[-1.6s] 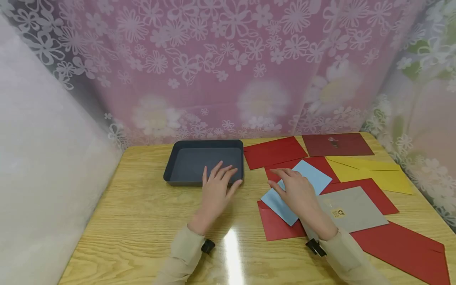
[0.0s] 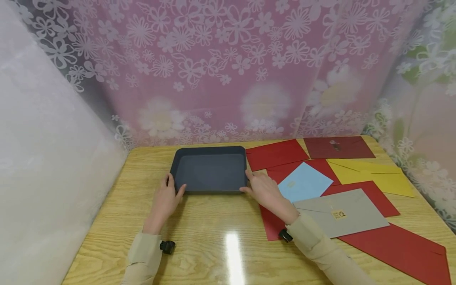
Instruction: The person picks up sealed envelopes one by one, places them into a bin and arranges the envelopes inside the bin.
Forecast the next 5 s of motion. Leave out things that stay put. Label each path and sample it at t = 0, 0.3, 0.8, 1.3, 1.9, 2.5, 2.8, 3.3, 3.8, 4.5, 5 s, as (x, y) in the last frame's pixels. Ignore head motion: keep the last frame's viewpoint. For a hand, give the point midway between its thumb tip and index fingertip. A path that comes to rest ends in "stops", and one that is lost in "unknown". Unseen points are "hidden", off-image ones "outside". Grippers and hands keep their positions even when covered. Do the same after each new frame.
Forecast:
dark gray tray: (209, 169) (210, 175) (213, 183) (219, 188) stops
gray envelope with gold emblem: (341, 213) (341, 213) (341, 213) (341, 213) (341, 213) (341, 213) (341, 213) (341, 213) (340, 214) (340, 210) (331, 194)
left hand: (183, 179) (184, 186) (186, 195) (190, 200) (195, 200) (197, 210) stops
right hand: (248, 180) (250, 187) (255, 197) (262, 203) (263, 204) (262, 203) (262, 203) (296, 188) (332, 200) (335, 198) (330, 177)

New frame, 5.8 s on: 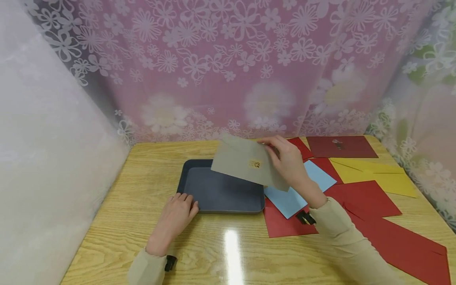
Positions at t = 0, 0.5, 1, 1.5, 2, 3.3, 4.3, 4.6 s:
gray envelope with gold emblem: (254, 162) (223, 175) (226, 191) stops
red envelope: (397, 244) (397, 244) (397, 244) (397, 244) (397, 244) (393, 242) (385, 236) (377, 222)
right hand: (266, 145) (235, 159) (232, 174) (236, 174) (262, 165) (384, 218) (378, 211) (373, 198)

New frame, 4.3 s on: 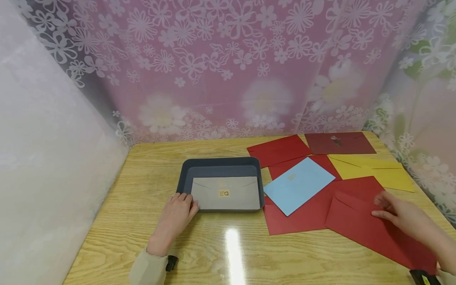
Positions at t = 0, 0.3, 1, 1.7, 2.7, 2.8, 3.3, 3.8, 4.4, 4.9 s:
red envelope: (383, 231) (376, 218) (318, 184) (245, 161) (224, 189) (223, 192) stops
right hand: (377, 207) (371, 194) (320, 162) (262, 144) (235, 175) (236, 178) (247, 167) (276, 161) (292, 175) (296, 179)

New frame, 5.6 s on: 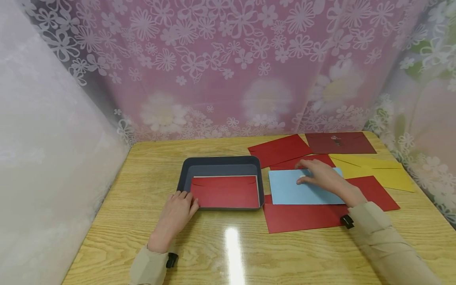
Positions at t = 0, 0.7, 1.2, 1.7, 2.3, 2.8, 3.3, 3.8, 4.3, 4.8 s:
light blue envelope: (307, 187) (318, 174) (306, 159) (260, 156) (223, 180) (220, 192) stops
right hand: (301, 176) (308, 158) (297, 143) (264, 142) (237, 165) (238, 175) (256, 165) (289, 170) (299, 195) (302, 205)

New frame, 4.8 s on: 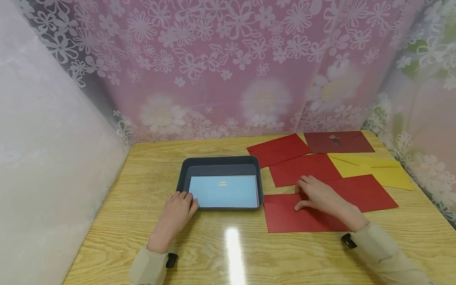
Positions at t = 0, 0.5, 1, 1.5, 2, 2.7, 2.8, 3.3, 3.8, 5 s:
red envelope: (306, 212) (307, 210) (308, 205) (315, 187) (273, 178) (225, 169) (225, 174) (222, 191) stops
right hand: (301, 202) (301, 199) (299, 187) (305, 169) (267, 158) (232, 151) (230, 155) (230, 172) (237, 174) (284, 166)

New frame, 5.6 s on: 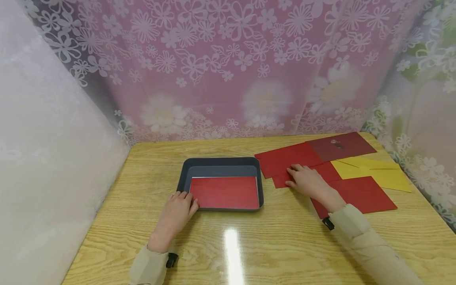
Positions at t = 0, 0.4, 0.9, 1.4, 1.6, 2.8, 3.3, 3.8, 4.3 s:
red envelope: (288, 159) (293, 167) (299, 173) (299, 175) (300, 176) (299, 179) (302, 169) (301, 160) (284, 162)
right hand: (291, 176) (292, 184) (294, 195) (301, 178) (304, 168) (301, 166) (300, 152) (298, 140) (281, 143)

